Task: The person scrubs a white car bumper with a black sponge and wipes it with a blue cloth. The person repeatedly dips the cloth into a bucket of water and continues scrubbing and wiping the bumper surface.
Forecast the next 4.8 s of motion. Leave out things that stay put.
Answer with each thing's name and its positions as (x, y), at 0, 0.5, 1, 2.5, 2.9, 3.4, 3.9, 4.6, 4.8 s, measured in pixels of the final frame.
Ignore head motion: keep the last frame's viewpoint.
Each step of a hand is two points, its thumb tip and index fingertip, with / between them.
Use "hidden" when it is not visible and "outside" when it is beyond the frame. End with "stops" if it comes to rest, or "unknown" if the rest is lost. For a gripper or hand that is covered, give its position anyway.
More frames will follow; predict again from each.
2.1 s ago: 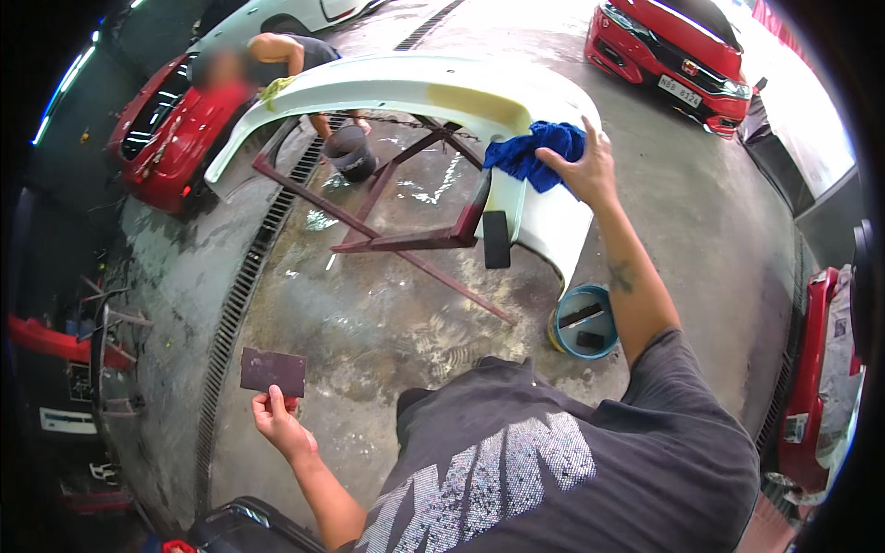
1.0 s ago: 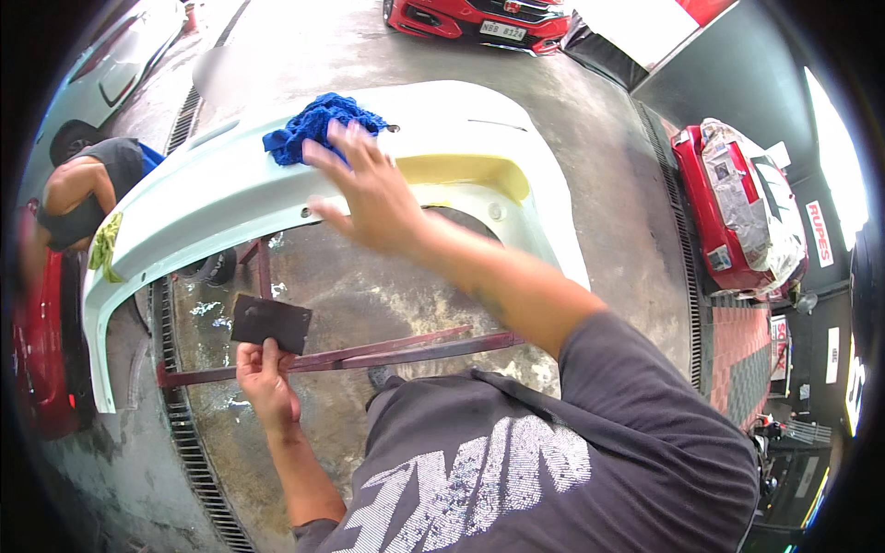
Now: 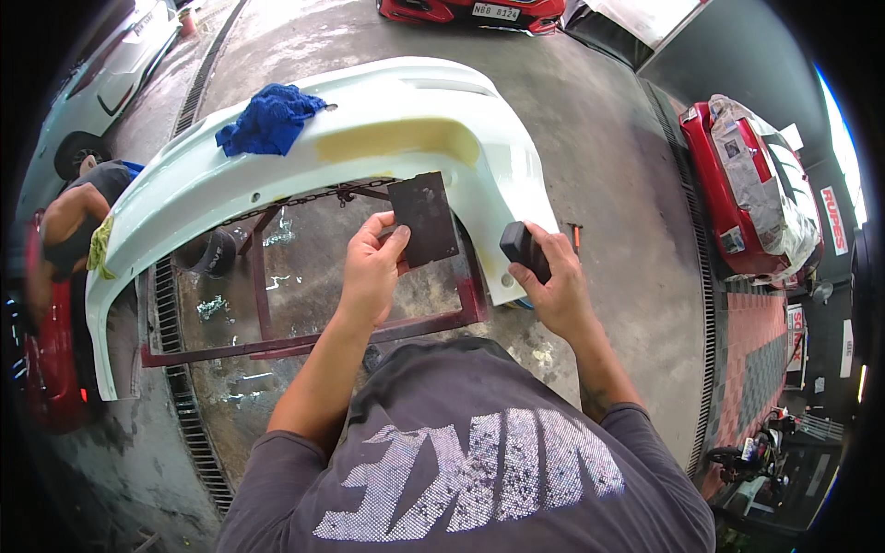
blue cloth: (271, 120) (271, 120) (271, 120) (427, 118) (534, 186) (531, 266) (536, 265) (545, 264) (602, 218)
black sanding sponge block: (526, 250) (488, 249) (497, 251) (626, 362) (578, 294) (550, 282) (559, 281) (570, 281) (609, 304)
dark sandpaper sheet: (423, 218) (468, 234) (475, 234) (628, 359) (584, 291) (555, 277) (563, 277) (574, 277) (611, 301)
left hand: (405, 227)/(410, 214) (443, 247)/(457, 229) (462, 254)/(464, 234) (458, 134)/(449, 111) (563, 200)/(576, 187) (546, 271)/(537, 254) (503, 306)/(491, 293) (558, 244)/(549, 251) (608, 198)/(608, 203)
right hand: (511, 265)/(532, 219) (492, 272)/(488, 224) (492, 277)/(479, 234) (617, 361)/(637, 353) (580, 289)/(585, 285) (552, 274)/(555, 275) (506, 291)/(508, 290) (574, 274)/(570, 279) (611, 289)/(608, 290)

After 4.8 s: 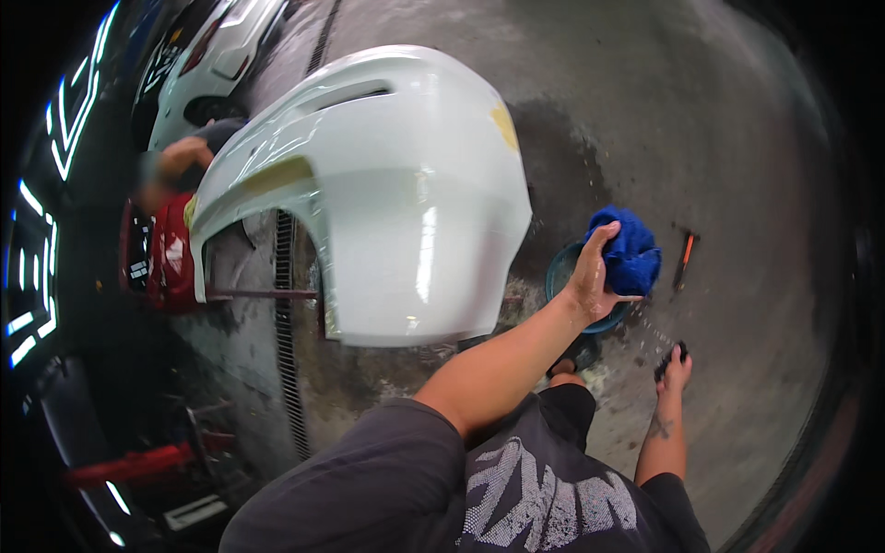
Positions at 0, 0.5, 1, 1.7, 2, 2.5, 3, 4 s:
blue cloth: (625, 252) (197, 145) (243, 143) (232, 163) (232, 167) (215, 199) stops
black sanding sponge block: (672, 361) (645, 275) (310, 185) (322, 174) (328, 177) (326, 171) stops
dark sandpaper sheet: (672, 359) (645, 272) (310, 186) (322, 177) (329, 179) (326, 173) stops
left hand: (616, 222)/(635, 230) (279, 90)/(287, 72) (294, 128)/(284, 103) (283, 143)/(276, 117) (281, 144)/(271, 119) (253, 166)/(265, 148) stops
right hand: (677, 344)/(678, 343) (628, 279)/(654, 252) (319, 195)/(301, 174) (331, 183)/(317, 174) (337, 187)/(326, 178) (335, 182)/(321, 172) stops

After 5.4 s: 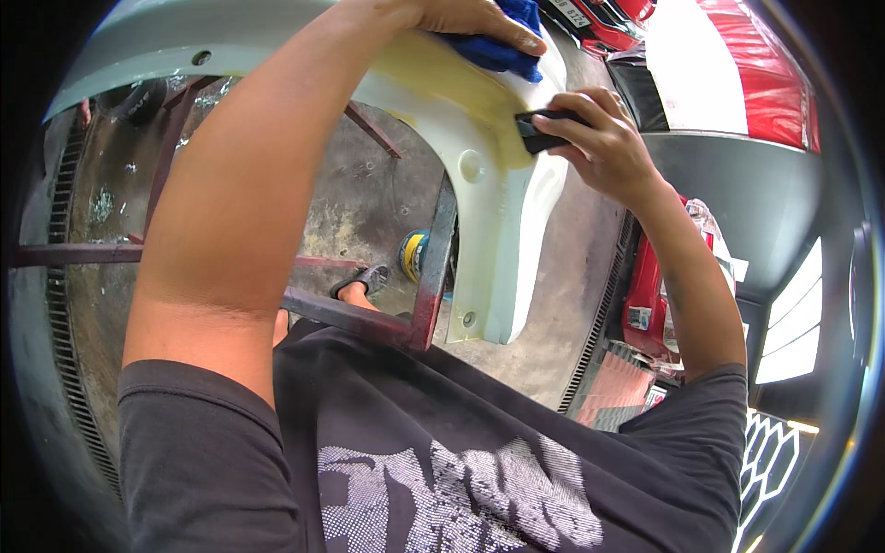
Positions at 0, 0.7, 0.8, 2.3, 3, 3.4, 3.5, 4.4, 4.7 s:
blue cloth: (501, 39) (480, 37) (480, 37) (470, 52) (471, 40) (463, 33) (472, 33) (456, 29) (457, 28)
black sanding sponge block: (543, 130) (522, 153) (505, 142) (516, 156) (511, 159) (519, 189) (515, 156) (513, 165) (508, 163)
dark sandpaper sheet: (538, 131) (518, 155) (502, 142) (513, 156) (508, 159) (516, 190) (512, 156) (510, 165) (505, 163)
left hand: (533, 59)/(521, 46) (517, 54)/(495, 32) (515, 56)/(493, 33) (513, 52)/(517, 41) (517, 44)/(536, 30) (511, 42)/(523, 31) (524, 47)/(536, 37) (500, 35)/(515, 29) (508, 40)/(528, 33)
right hand: (544, 145)/(527, 118) (535, 173)/(518, 151) (529, 166)/(513, 144) (533, 177)/(515, 152) (532, 187)/(513, 164) (539, 195)/(517, 172) (540, 179)/(517, 156) (531, 175)/(510, 149) (531, 178)/(509, 155)

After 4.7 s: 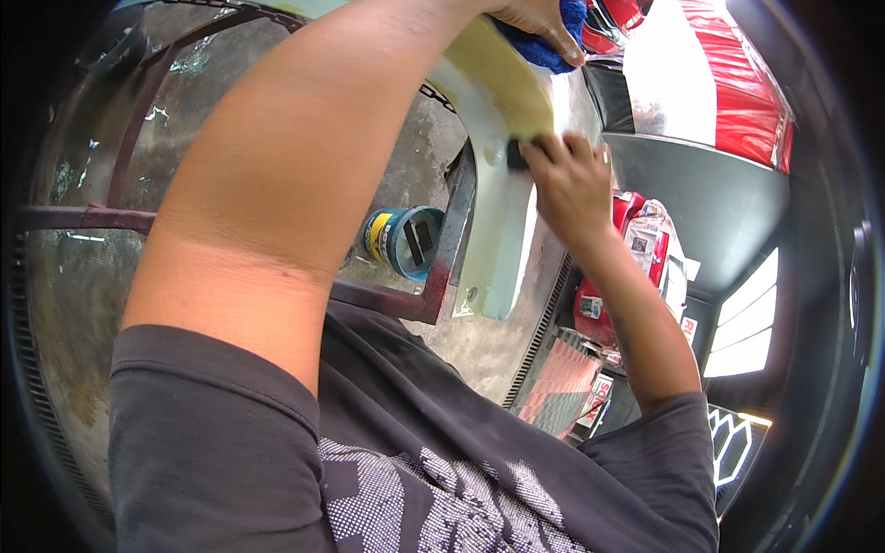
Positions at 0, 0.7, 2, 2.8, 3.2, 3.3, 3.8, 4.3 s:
blue cloth: (548, 36) (552, 44) (553, 47) (528, 3) stops
black sanding sponge block: (523, 155) (528, 140) (543, 183) (555, 216) (543, 216) stops
dark sandpaper sheet: (520, 155) (525, 140) (539, 182) (557, 211) (545, 211) stops
left hand: (560, 51)/(573, 47) (562, 52)/(571, 49) (555, 47)/(566, 43) (515, 82)/(576, 29) (501, 168)/(552, 133) (506, 150)/(548, 133) (510, 158)/(545, 129) (491, 90)/(543, 94)
right hand: (541, 171)/(525, 148) (549, 166)/(535, 143) (548, 174)/(539, 149) (540, 218)/(568, 215) (534, 213)/(557, 213) stops

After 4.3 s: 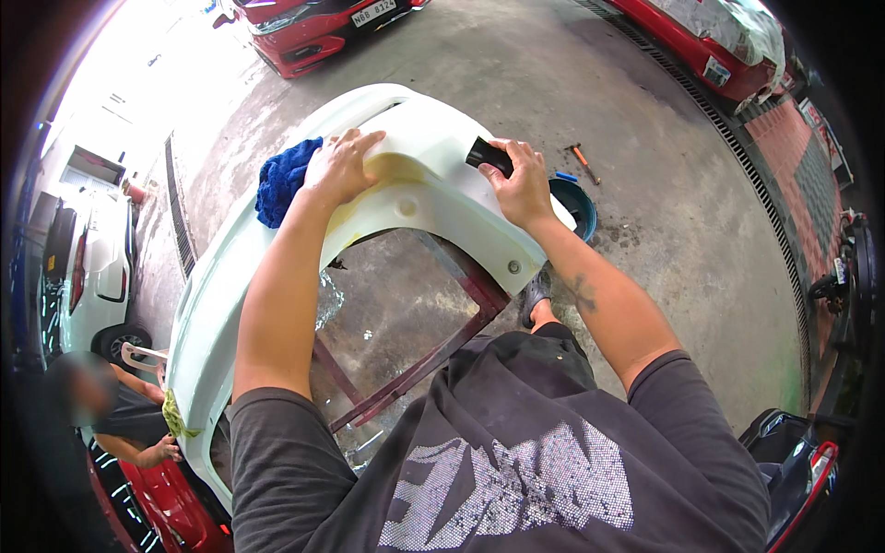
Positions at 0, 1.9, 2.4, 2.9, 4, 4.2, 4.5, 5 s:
blue cloth: (283, 181) (283, 181) (283, 181) (283, 181) (283, 181) (283, 181) (299, 180) (396, 158)
left hand: (371, 180)/(381, 134) (452, 205)/(408, 176) (461, 216)/(422, 181) (293, 274)/(271, 254) (316, 222)/(256, 203) (336, 206)/(269, 176) (324, 178)/(289, 143) (421, 161)/(407, 144)

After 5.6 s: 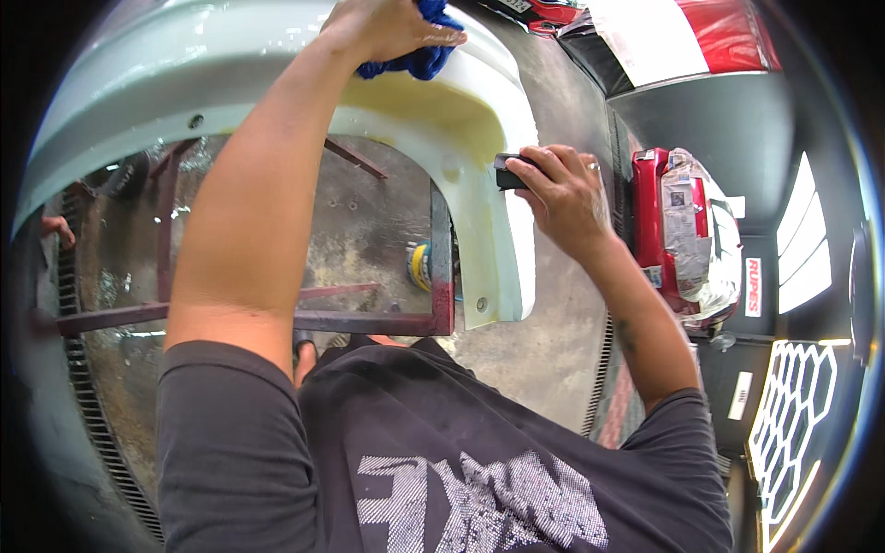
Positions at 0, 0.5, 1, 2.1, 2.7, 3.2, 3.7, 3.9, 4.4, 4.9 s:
blue cloth: (412, 44) (409, 62) (413, 62) (404, 64) (417, 65) (407, 60) (401, 59) (398, 56) (394, 53) (409, 54)
black sanding sponge block: (514, 171) (516, 168) (496, 146) (501, 136) (506, 139) (512, 181) (483, 143) (495, 161) (500, 165) (483, 137)
dark sandpaper sheet: (510, 171) (512, 169) (494, 147) (497, 137) (502, 140) (509, 182) (479, 144) (493, 162) (497, 165) (481, 138)
left hand: (460, 29)/(429, 27) (453, 38)/(428, 63) (451, 40)/(435, 62) (452, 44)/(425, 64) (470, 45)/(438, 64) (448, 39)/(424, 62) (434, 40)/(424, 61) (423, 44)/(411, 60) (415, 41)/(423, 46) (432, 39)/(445, 40)
right hand: (520, 191)/(513, 161) (530, 179)/(513, 163) (510, 161)/(493, 140) (512, 148)/(499, 128) (518, 154)/(505, 131) (521, 198)/(507, 178) (505, 159)/(488, 142) (515, 170)/(495, 157) (514, 180)/(496, 161) (505, 146)/(487, 130)

